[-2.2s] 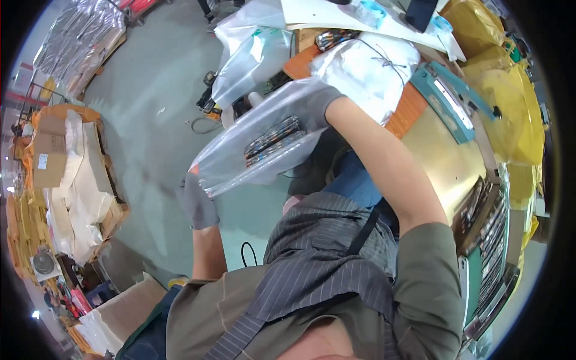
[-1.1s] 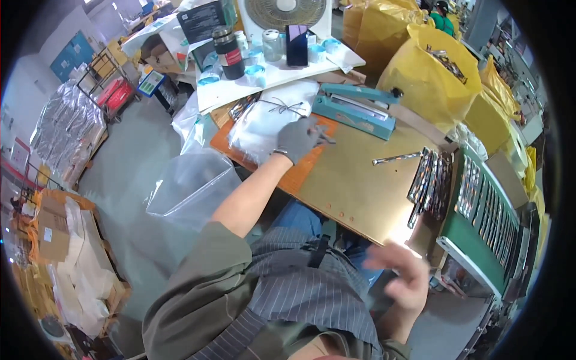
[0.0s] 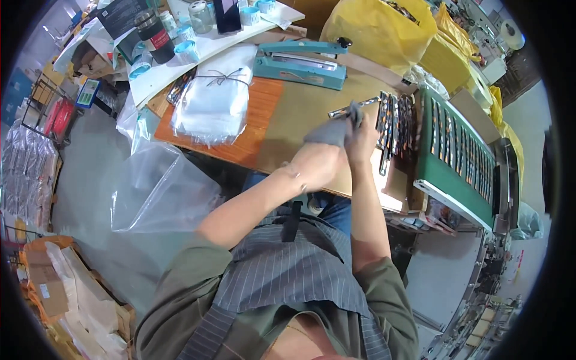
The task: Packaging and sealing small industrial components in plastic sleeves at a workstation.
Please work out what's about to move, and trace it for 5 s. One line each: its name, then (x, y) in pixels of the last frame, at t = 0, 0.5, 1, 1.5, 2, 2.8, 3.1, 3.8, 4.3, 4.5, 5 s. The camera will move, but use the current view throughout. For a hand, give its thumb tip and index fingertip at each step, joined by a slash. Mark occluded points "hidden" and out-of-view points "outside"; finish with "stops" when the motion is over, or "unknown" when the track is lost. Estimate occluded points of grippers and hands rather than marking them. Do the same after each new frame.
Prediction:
pair of gray work gloves: (340, 128) (300, 119) (217, 26) (200, 31) stops
bundle of long patterned packets: (396, 124) (396, 124) (396, 124) (396, 130) (390, 130) (380, 130) (359, 126) (338, 124) (310, 189) (305, 189) (315, 197)
clear plastic sleeve: hidden hidden hidden hidden hidden hidden hidden hidden hidden (219, 108) (289, 123)
left hand: (344, 159)/(340, 149) (301, 108)/(300, 100) (211, 7)/(202, 8) (342, 113)/(333, 94) unknown
right hand: (348, 120)/(357, 115) (304, 133)/(318, 106) (342, 155)/(346, 146) (399, 121)/(423, 121) (471, 145)/(479, 157) (399, 115)/(409, 129) (366, 111)/(361, 116) (339, 101)/(353, 89) (318, 139)/(312, 141) (312, 135)/(300, 133) (336, 142)/(324, 133)

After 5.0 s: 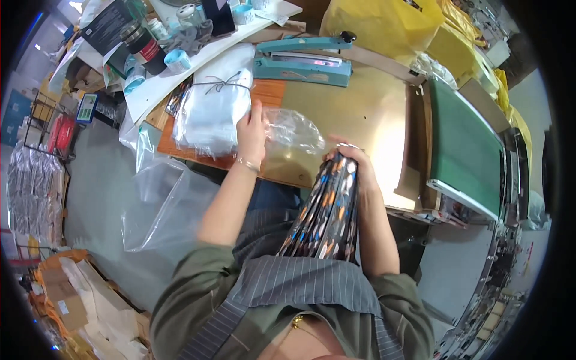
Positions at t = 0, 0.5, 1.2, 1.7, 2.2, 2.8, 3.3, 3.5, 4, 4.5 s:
bundle of long patterned packets: (326, 207) (340, 212) (308, 131) (324, 143) (324, 139) (357, 110) (366, 110) (364, 113) (322, 119) (299, 100)
clear plastic sleeve: (292, 130) (325, 137) (311, 116) (322, 128) (322, 118) (354, 116) (364, 109) (360, 112) (321, 115) (299, 99)
left hand: (258, 103)/(270, 115) (326, 167)/(326, 176) (290, 119)/(278, 131) (320, 149)/(301, 154) (338, 136)/(321, 141) (334, 76)/(331, 85) (340, 57)/(341, 54) (354, 71)/(354, 74) (327, 108)/(325, 105) (298, 82)/(299, 85)
right hand: (344, 148)/(331, 138) (371, 155)/(348, 155) (342, 198)/(338, 187) (335, 235)/(329, 228) (352, 196)/(352, 182) (402, 90)/(400, 89) (406, 95)/(406, 95) (414, 84)/(417, 76) (357, 52)/(362, 59) (340, 46)/(347, 53)

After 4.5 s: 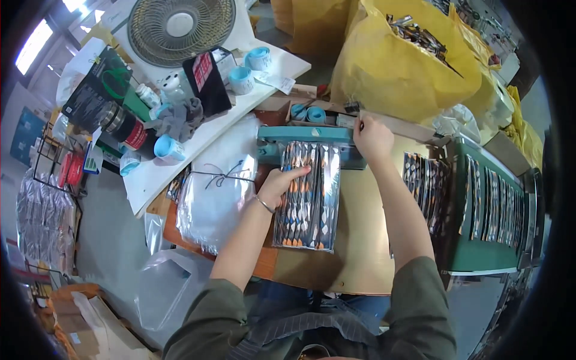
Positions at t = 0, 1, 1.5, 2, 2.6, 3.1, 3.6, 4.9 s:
bundle of long patterned packets: (308, 195) (306, 210) (285, 211) stops
clear plastic sleeve: (308, 191) (306, 204) (286, 207) stops
clear plastic sleeve: hidden hidden (218, 198) (314, 235) (312, 215) (355, 197) stops
bundle of long patterned packets: (425, 189) (425, 189) (425, 189) (425, 189) (425, 189) (410, 197) (405, 195) (334, 324)
left hand: (307, 170)/(308, 170) (300, 247)/(296, 234) (216, 184)/(212, 189) (260, 239)/(281, 233) (356, 220)/(348, 209) (407, 184)/(387, 174) (407, 225)/(401, 181) (325, 287)/(325, 283)
right hand: (356, 118)/(363, 125) (311, 240)/(322, 226) (336, 258)/(340, 246) (337, 241)/(344, 244) (499, 210)/(505, 223) (429, 171)/(437, 182) (404, 212)/(408, 181) (361, 273)/(357, 239)

